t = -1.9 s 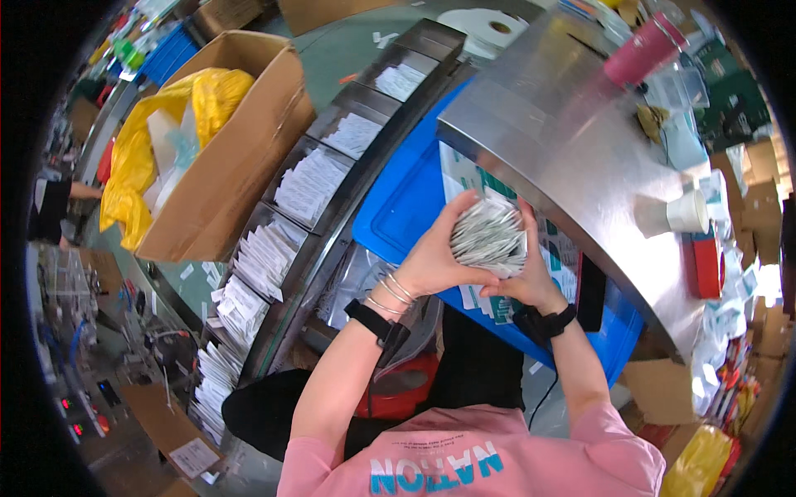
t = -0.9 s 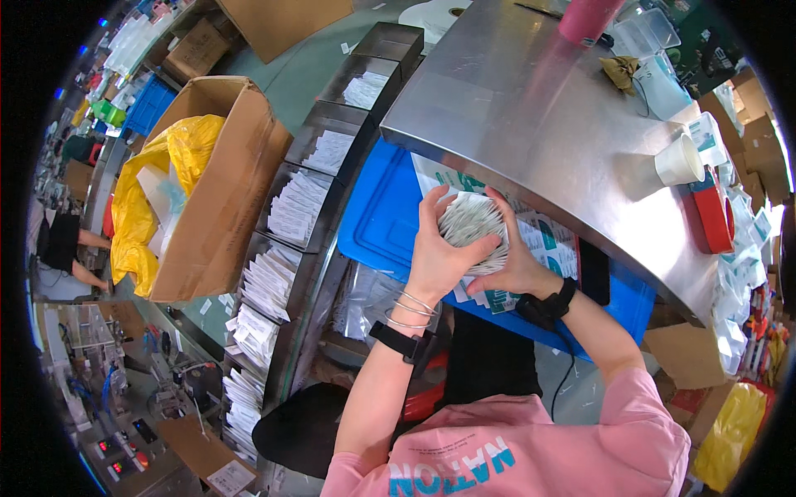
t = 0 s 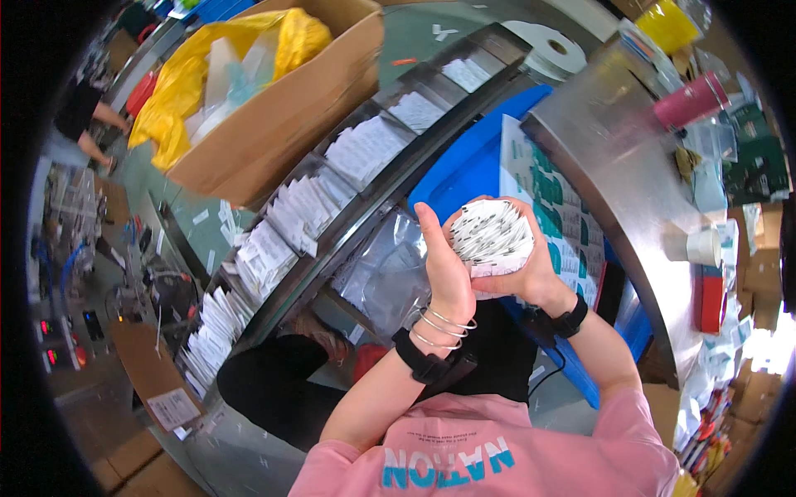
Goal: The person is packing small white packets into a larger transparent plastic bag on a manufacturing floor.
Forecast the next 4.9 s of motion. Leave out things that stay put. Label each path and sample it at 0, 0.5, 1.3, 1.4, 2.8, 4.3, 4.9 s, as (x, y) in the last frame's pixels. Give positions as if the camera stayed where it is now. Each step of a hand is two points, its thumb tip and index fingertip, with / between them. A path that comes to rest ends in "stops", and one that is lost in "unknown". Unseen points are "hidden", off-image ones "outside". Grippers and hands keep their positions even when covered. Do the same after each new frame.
clear plastic zip bag: (392, 273) (413, 289) (392, 295) (392, 296) (406, 290) (414, 295) (409, 290)
bundle of white packets: (491, 236) (454, 337) (382, 294) (383, 295) hidden hidden hidden
bundle of white packets: (366, 149) (366, 149) (366, 149) (366, 149) (366, 149) (371, 151) (377, 127)
left hand: (414, 206)/(484, 204) (414, 327)/(395, 315) (410, 333)/(405, 343) (410, 334)/(405, 344) (409, 328)/(405, 339) (423, 342)/(425, 348) (418, 323)/(404, 343)
right hand: (475, 288)/(494, 201) (453, 342)/(440, 313) (374, 300)/(394, 271) (375, 299)/(394, 271) (420, 328)/(418, 324) (358, 161)/(368, 127) (374, 130)/(388, 93)

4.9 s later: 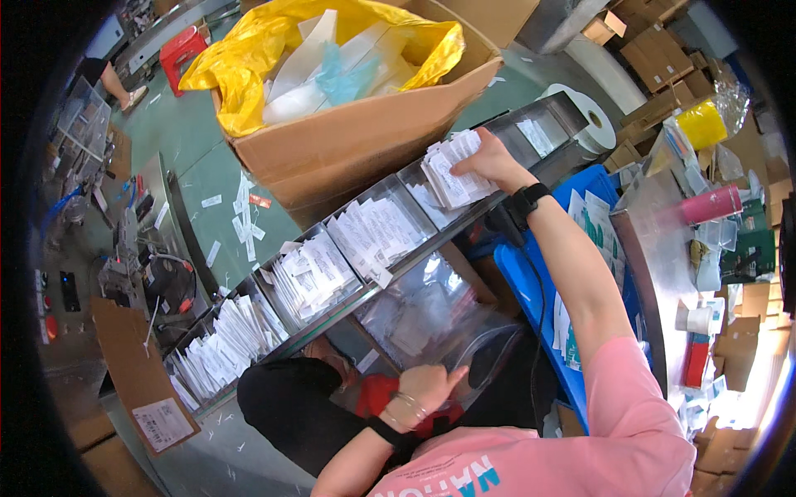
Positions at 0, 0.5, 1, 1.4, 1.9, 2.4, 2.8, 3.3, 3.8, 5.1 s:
clear plastic zip bag: (445, 333) (448, 325) (448, 325) (448, 325) (448, 325) (444, 338) (429, 327) (432, 332) (446, 347) (442, 344)
bundle of white packets: (456, 170) (553, 266) (591, 296) (591, 300) (553, 356) (456, 348) (430, 315) (425, 322) (435, 336) hidden
left hand: (460, 367)/(438, 384) (559, 259)/(542, 242) (594, 308)/(586, 268) (585, 284)/(581, 274) (506, 340)/(514, 324) (442, 381)/(437, 381) (446, 380)/(439, 374) (471, 384)/(463, 370) (448, 408)/(441, 405) (435, 394)/(435, 396)
right hand: (454, 173)/(468, 139) (554, 282)/(556, 229) (568, 340)/(603, 278) (565, 333)/(602, 271) (540, 376)/(549, 321) (444, 349)/(449, 332) (426, 317)/(447, 285) (421, 317)/(438, 285) (430, 335)/(436, 303) (352, 239)/(379, 222)

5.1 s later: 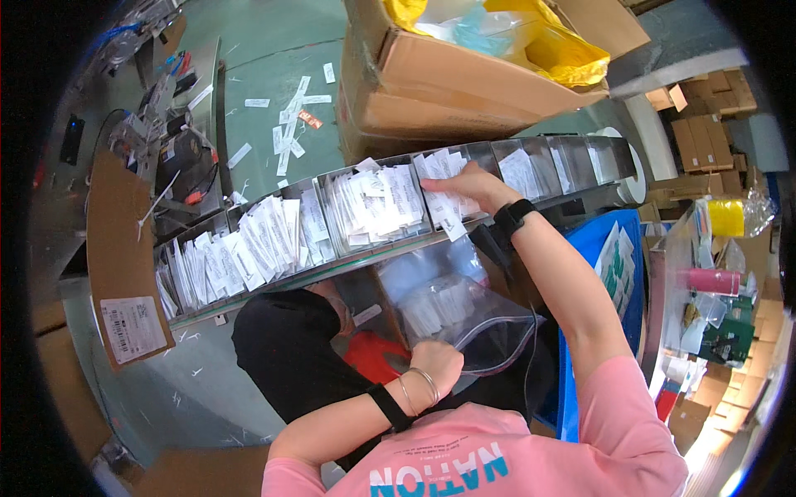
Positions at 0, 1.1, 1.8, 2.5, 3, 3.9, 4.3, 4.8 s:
clear plastic zip bag: (460, 317) (448, 304) (448, 304) (448, 304) (448, 304) (468, 314) (463, 315) (471, 314)
bundle of white packets: (445, 186) (554, 231) (608, 319) (601, 315) (608, 280) (522, 377) (448, 303) (445, 303)
left hand: (449, 363)/(445, 366) (558, 215)/(536, 215) (611, 296)/(605, 286) (602, 299)/(596, 288) (596, 262)/(590, 236) (470, 363)/(453, 351) (456, 353)/(450, 354) (453, 343)/(444, 345)
right hand: (424, 184)/(444, 180) (560, 238)/(544, 207) (583, 349)/(621, 303) (568, 321)/(606, 293) (460, 306)/(442, 292) (518, 373)/(506, 357) (441, 320)/(449, 302) (416, 326)/(440, 294)

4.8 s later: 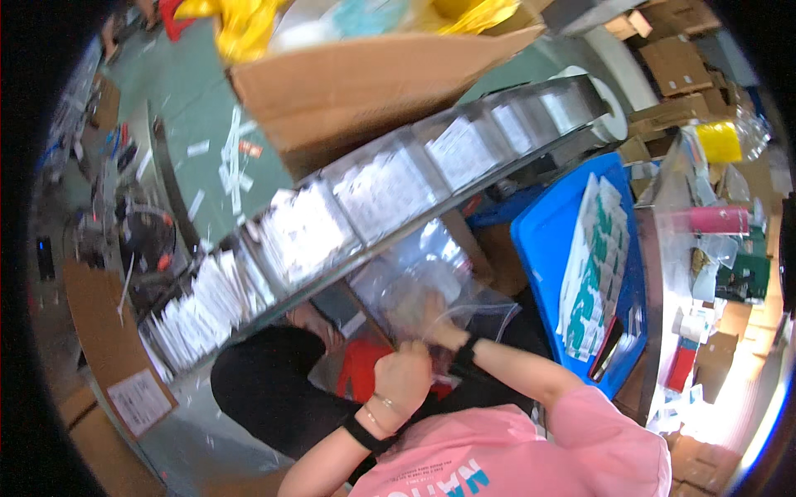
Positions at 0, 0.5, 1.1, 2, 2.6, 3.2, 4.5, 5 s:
clear plastic zip bag: (442, 311) (440, 302) (433, 301) (439, 297) (425, 298) (431, 301) hidden (409, 288)
bundle of white packets: (560, 111) (560, 111) (541, 112) (550, 101) (503, 276) (427, 288) hidden hidden
bundle of white packets: (512, 128) (512, 128) (512, 128) (512, 128) (512, 128) (512, 128) (490, 132) (479, 138)
left hand: (418, 353)/(410, 356) (488, 292)/(465, 305) (487, 300)/(471, 308) (486, 308)/(471, 308) (453, 348)/(438, 327) (427, 350)/(424, 343) (431, 332)/(428, 333) (434, 331)/(428, 333)
right hand: (388, 335)/(408, 295) (557, 108)/(571, 105) (541, 121)/(547, 121) (536, 111)/(537, 101) (496, 292)/(485, 263) (423, 300)/(437, 280) (492, 141)/(506, 128) (489, 108)/(485, 126)

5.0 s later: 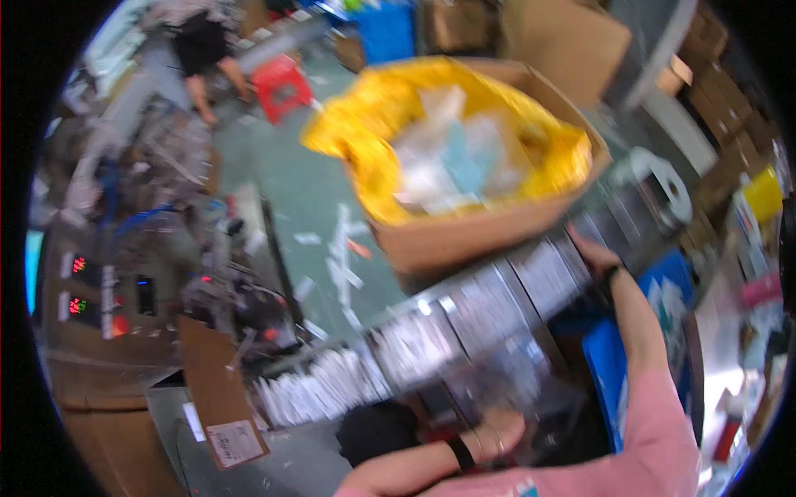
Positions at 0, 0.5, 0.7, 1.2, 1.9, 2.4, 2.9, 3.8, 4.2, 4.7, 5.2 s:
clear plastic zip bag: (504, 388) (517, 407) (519, 404) (517, 400) (515, 399) (519, 404) (520, 402) (512, 395) (509, 398) (507, 402) (498, 395)
bundle of white packets: (575, 255) (562, 268) (555, 267) (556, 260) (537, 282) (546, 288) (540, 421) hidden hidden hidden hidden
bundle of white packets: (485, 311) (485, 311) (485, 311) (485, 311) (485, 311) (485, 311) (485, 311) (485, 311) (483, 317) (476, 323) (543, 414)
left hand: (520, 426)/(515, 427) (514, 432)/(512, 432) (514, 432)/(513, 430) (514, 430)/(513, 428) (517, 431)/(515, 430) (516, 433)/(514, 431) (514, 436)/(512, 432) (511, 440)/(509, 436) stops
right hand: (582, 230)/(579, 242) (548, 262)/(554, 264) (541, 263)/(551, 265) (549, 256)/(555, 252) (520, 273)/(526, 270) (537, 295)/(535, 279) (527, 428)/(534, 411) (540, 455)/(537, 432) (472, 316)/(497, 302) (452, 319)/(458, 320) (537, 444)/(532, 423)

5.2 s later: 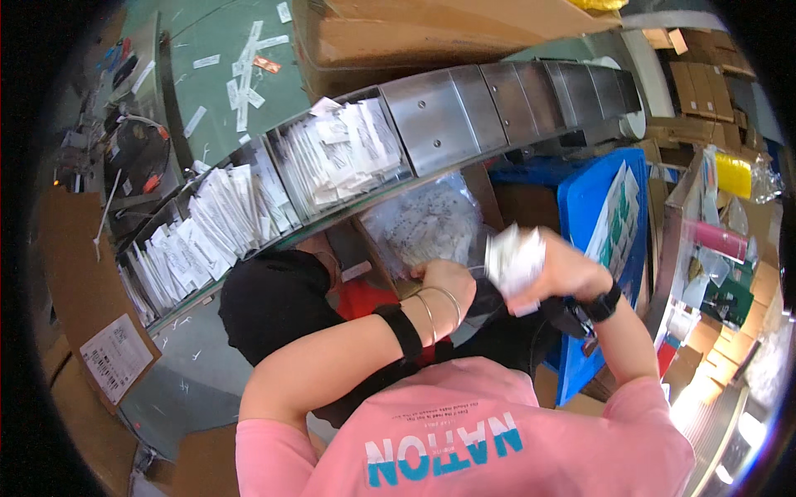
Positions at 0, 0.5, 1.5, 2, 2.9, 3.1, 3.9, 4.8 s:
clear plastic zip bag: (433, 236) (453, 239) (464, 250) (519, 305) (637, 483) hidden hidden (590, 381)
bundle of white packets: (515, 263) (470, 246) hidden hidden hidden hidden hidden hidden
left hand: (449, 300)/(448, 291) (448, 293)/(448, 289) (463, 265)/(446, 264) (508, 295)/(485, 305) outside (497, 461)/(528, 398) unknown
right hand: (508, 305)/(497, 275) (464, 257)/(479, 243) (483, 293)/(506, 285) (552, 284)/(542, 299) (665, 378)/(645, 344) unknown

